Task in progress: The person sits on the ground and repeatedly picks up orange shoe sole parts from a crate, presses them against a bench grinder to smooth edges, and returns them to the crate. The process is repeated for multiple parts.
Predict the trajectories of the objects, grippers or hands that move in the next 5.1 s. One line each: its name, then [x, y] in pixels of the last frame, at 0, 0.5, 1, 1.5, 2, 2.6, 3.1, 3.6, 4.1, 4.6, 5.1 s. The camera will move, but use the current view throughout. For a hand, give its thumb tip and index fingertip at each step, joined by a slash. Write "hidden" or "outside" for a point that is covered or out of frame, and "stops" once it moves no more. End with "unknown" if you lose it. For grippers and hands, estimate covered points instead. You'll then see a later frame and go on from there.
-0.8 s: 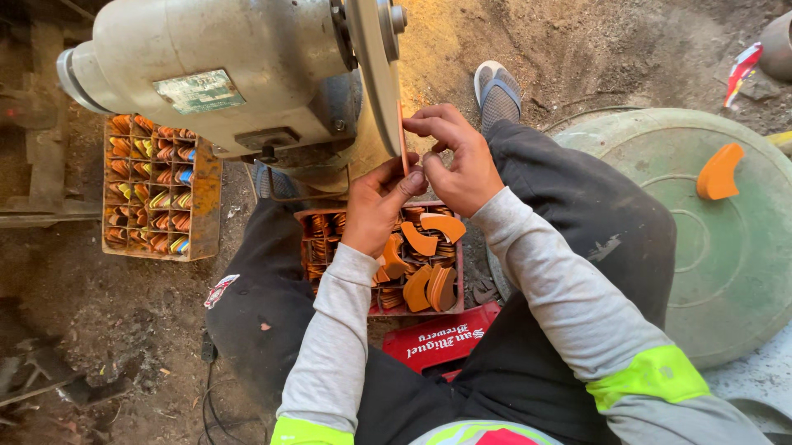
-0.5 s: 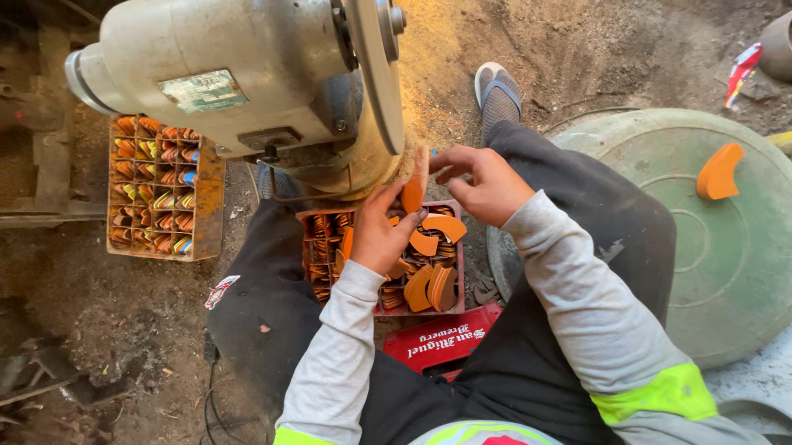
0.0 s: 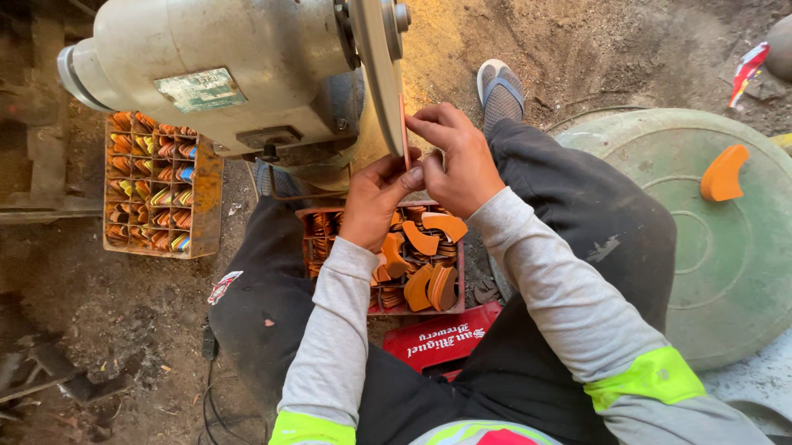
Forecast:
curved orange sole piece: [405, 141] [429, 191] [432, 164] [405, 135] [417, 147] [420, 178] [405, 139] [421, 199] [439, 227] [446, 225] [446, 225]
curved orange sole piece: [420, 241] [420, 241] [420, 241] [420, 241] [420, 241] [420, 241] [420, 241] [420, 241] [420, 241] [426, 232] [433, 223]
left hand: [418, 172]/[418, 155] [442, 222]/[431, 205] [434, 194]/[433, 182] [410, 172]/[423, 168] [420, 182]/[428, 177] [416, 204]/[415, 195] [414, 177]/[424, 171] [408, 213]/[399, 189] [412, 235]/[404, 203] [408, 238]/[402, 219] [409, 232]/[403, 217]
right hand: [432, 156]/[408, 118] [434, 203]/[429, 173] [438, 158]/[435, 142] [436, 158]/[408, 127] [445, 166]/[424, 140] [452, 194]/[423, 176] [438, 167]/[410, 136] [440, 187]/[434, 180] [452, 216]/[452, 210] [405, 233]/[412, 223] [406, 237]/[412, 229]

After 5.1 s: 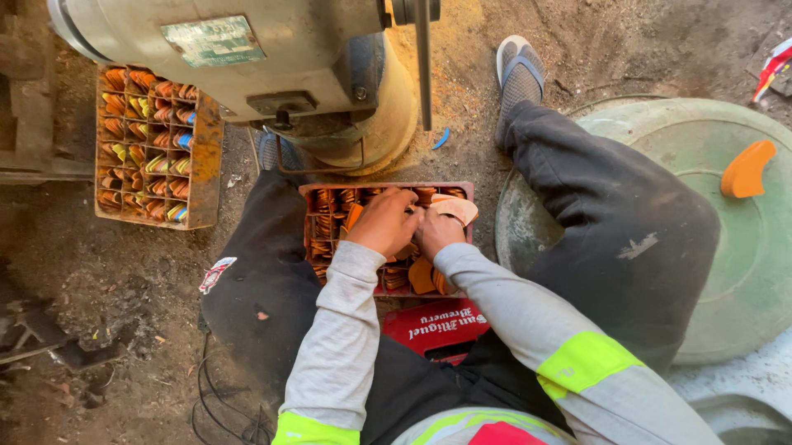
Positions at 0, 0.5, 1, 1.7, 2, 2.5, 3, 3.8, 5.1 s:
curved orange sole piece: [446, 204] [454, 195] [437, 142] [438, 159] [426, 115] [431, 152] [424, 120] [442, 178] [427, 126]
left hand: [419, 213]/[413, 197] [436, 198]/[440, 202] [440, 173]/[449, 172] [435, 191]/[424, 171] [438, 155]/[443, 152] [433, 187]/[424, 178] [436, 160]/[443, 156] [450, 200]/[427, 163] [432, 157]/[443, 153]
right hand: [413, 218]/[419, 210] [470, 189]/[464, 174] [450, 129]/[450, 107] [470, 160]/[446, 145] [453, 135]/[433, 97] [472, 167]/[443, 144] [453, 150]/[433, 101] [463, 156]/[456, 137] [458, 145]/[432, 112]

